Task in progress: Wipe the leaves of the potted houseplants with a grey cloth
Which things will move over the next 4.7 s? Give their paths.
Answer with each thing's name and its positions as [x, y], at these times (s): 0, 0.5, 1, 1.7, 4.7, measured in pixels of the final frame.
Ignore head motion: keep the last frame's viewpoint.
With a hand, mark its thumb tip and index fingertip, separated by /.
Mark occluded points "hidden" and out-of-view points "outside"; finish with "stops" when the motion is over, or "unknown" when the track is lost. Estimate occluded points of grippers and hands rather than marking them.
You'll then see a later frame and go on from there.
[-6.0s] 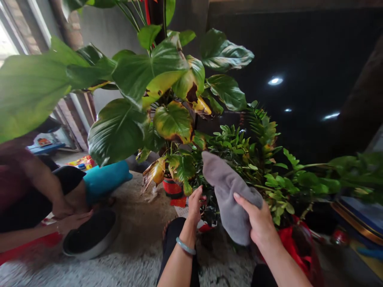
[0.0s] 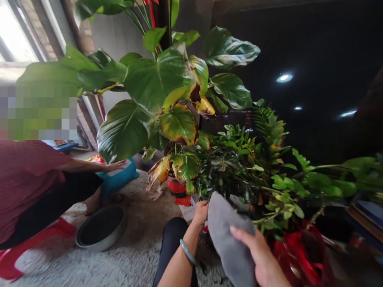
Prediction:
grey cloth: [232, 238] [235, 225] [231, 228] [224, 234] hidden
right hand: [237, 220]/[239, 216] [234, 210]/[241, 206] unknown

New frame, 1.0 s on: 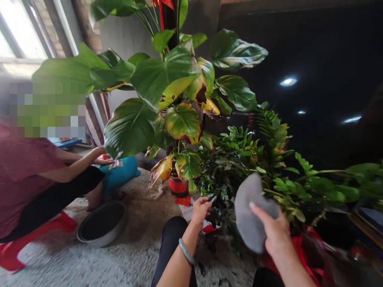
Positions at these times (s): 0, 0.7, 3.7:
grey cloth: [232, 229] [226, 234] hidden
left hand: [213, 201]/[209, 200] [203, 194]/[202, 187] [221, 197]/[218, 198]

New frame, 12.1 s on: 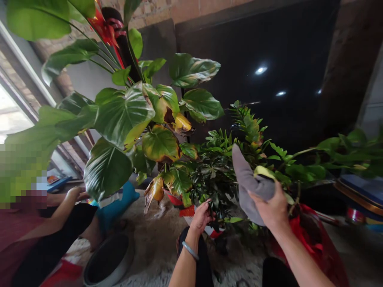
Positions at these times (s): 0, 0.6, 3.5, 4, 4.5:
grey cloth: [250, 187] [246, 242] [216, 209] [215, 199] [218, 197]
left hand: [210, 202]/[211, 200] [201, 214]/[201, 211] [196, 199]/[203, 204] [197, 199]/[202, 206] [200, 202]/[203, 208]
right hand: [245, 193]/[254, 181] [247, 224]/[240, 223] [214, 206]/[216, 209] [212, 199]/[215, 202] [216, 203]/[217, 204]

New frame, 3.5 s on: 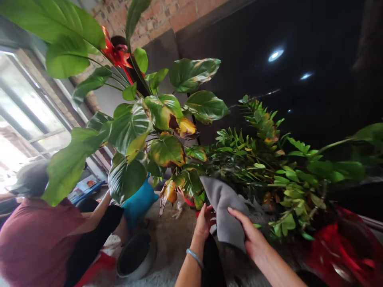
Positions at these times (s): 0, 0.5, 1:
grey cloth: [226, 212] [225, 201] [228, 199]

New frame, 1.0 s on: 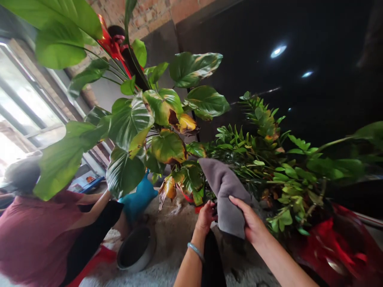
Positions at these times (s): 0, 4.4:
grey cloth: [227, 196] [243, 236]
right hand: [225, 202]/[227, 204] [244, 236]/[247, 231]

